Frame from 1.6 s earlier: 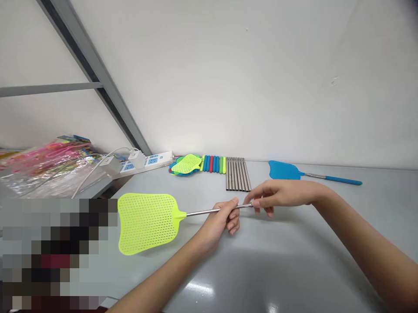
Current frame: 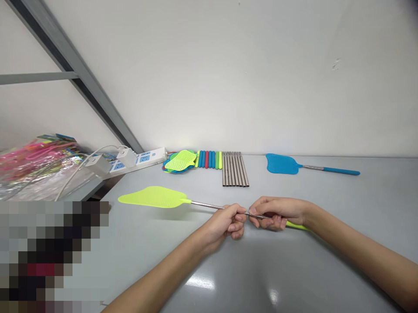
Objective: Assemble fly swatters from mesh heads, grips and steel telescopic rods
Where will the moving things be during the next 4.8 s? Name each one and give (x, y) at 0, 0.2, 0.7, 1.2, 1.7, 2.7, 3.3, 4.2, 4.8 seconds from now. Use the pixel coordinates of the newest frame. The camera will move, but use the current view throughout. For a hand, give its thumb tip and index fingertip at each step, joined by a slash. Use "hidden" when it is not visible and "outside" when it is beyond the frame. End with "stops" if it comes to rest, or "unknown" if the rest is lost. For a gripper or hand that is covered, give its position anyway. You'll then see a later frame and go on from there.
neon green fly swatter with telescopic steel rod: (208, 205) (207, 206) (206, 204) (206, 208) (207, 215) (205, 207) (202, 205) (215, 200) (209, 205)
left hand: (244, 210)/(235, 221) (245, 210)/(235, 220) (234, 205)/(224, 216) (243, 208)/(237, 229) (251, 215)/(245, 240) (239, 210)/(232, 220) (236, 207)/(225, 215) (245, 205)/(250, 237) (247, 214)/(256, 209)
right hand: (251, 214)/(259, 226) (253, 215)/(260, 227) (261, 211)/(268, 223) (259, 215)/(268, 229) (254, 221)/(266, 235) (251, 214)/(259, 227) (256, 212)/(265, 224) stops

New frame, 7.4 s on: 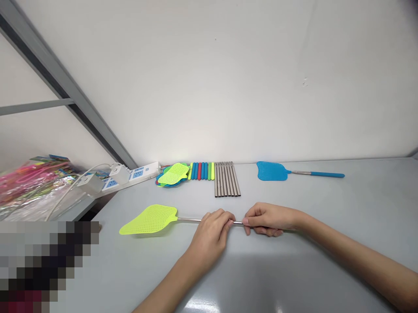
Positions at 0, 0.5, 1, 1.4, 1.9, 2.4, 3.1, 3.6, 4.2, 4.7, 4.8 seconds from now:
left hand: (231, 221)/(236, 226) (231, 221)/(237, 226) (230, 224)/(238, 226) (230, 221)/(238, 226) (230, 222)/(236, 228) (234, 225)/(239, 225) (233, 223)/(239, 226) (235, 226)/(239, 225) (236, 225)/(239, 225) (242, 235)/(239, 224) (239, 232)/(239, 224)

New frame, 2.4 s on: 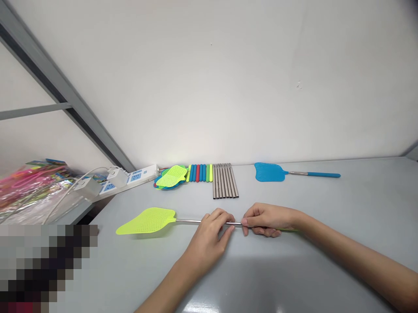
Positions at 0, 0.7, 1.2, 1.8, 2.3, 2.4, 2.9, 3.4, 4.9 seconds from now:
left hand: (231, 226)/(237, 225) (231, 223)/(237, 226) (233, 226)/(237, 226) (234, 226)/(236, 225) (239, 236)/(237, 224) (237, 232)/(237, 225) (232, 229)/(234, 224) (229, 224)/(232, 221) (231, 222)/(233, 226)

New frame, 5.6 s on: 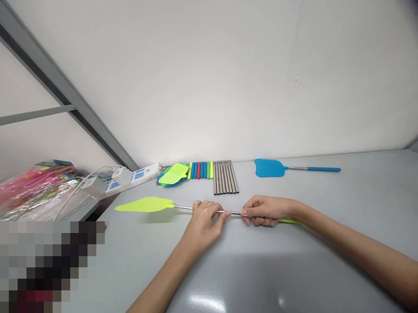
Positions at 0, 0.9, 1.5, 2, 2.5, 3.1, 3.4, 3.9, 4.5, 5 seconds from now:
left hand: (229, 211)/(223, 220) (224, 208)/(214, 217) (226, 207)/(210, 216) (222, 205)/(206, 215) (221, 206)/(207, 217) (226, 211)/(222, 217) (235, 220)/(238, 224) (236, 219)/(233, 228) (234, 215)/(227, 223) (231, 212)/(225, 222)
right hand: (243, 213)/(252, 225) (250, 209)/(255, 221) (252, 208)/(257, 220) (256, 206)/(261, 218) (256, 206)/(259, 218) (252, 209)/(254, 221) (241, 216)/(245, 231) (243, 218)/(256, 226) (243, 215)/(258, 222) (245, 213)/(259, 220)

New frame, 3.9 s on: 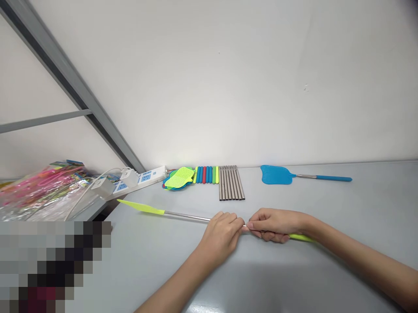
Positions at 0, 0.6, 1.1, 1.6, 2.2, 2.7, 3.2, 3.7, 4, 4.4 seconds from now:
neon green fly swatter with telescopic steel rod: (201, 219) (200, 216) (197, 213) (194, 214) (191, 213) (192, 211) (195, 209) (207, 206) (208, 207) (206, 210)
left hand: (242, 226)/(238, 235) (240, 222)/(233, 231) (237, 219)/(230, 229) (235, 219)/(228, 228) (232, 220)/(225, 226) (234, 219)/(227, 223) (227, 214)/(216, 219) (220, 209)/(212, 210) (232, 220)/(229, 208) (249, 234)/(253, 224)
right hand: (250, 226)/(263, 235) (250, 223)/(265, 231) (251, 221)/(267, 229) (253, 221)/(267, 229) (254, 222)/(269, 230) (255, 220)/(268, 229) (256, 217)/(269, 227) (255, 215)/(266, 226) (254, 216)/(266, 226) (253, 217)/(261, 231)

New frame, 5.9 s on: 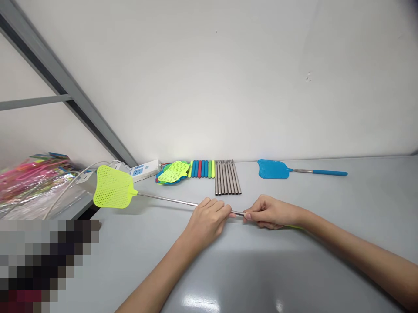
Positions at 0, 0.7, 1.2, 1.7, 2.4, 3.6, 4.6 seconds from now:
neon green fly swatter with telescopic steel rod: (191, 204) (188, 202) (189, 209) (197, 211) (184, 209) (179, 208) (178, 209)
left hand: (230, 212)/(225, 221) (224, 210)/(220, 218) (238, 217)/(238, 215) (234, 220)/(236, 226) (236, 220)/(228, 228) (228, 217)/(217, 222) (224, 216)/(211, 222)
right hand: (248, 218)/(259, 228) (250, 216)/(251, 227) (252, 218)/(250, 228) (245, 221)/(250, 232) (244, 223)/(257, 231) (251, 221)/(266, 229) (255, 219)/(270, 225)

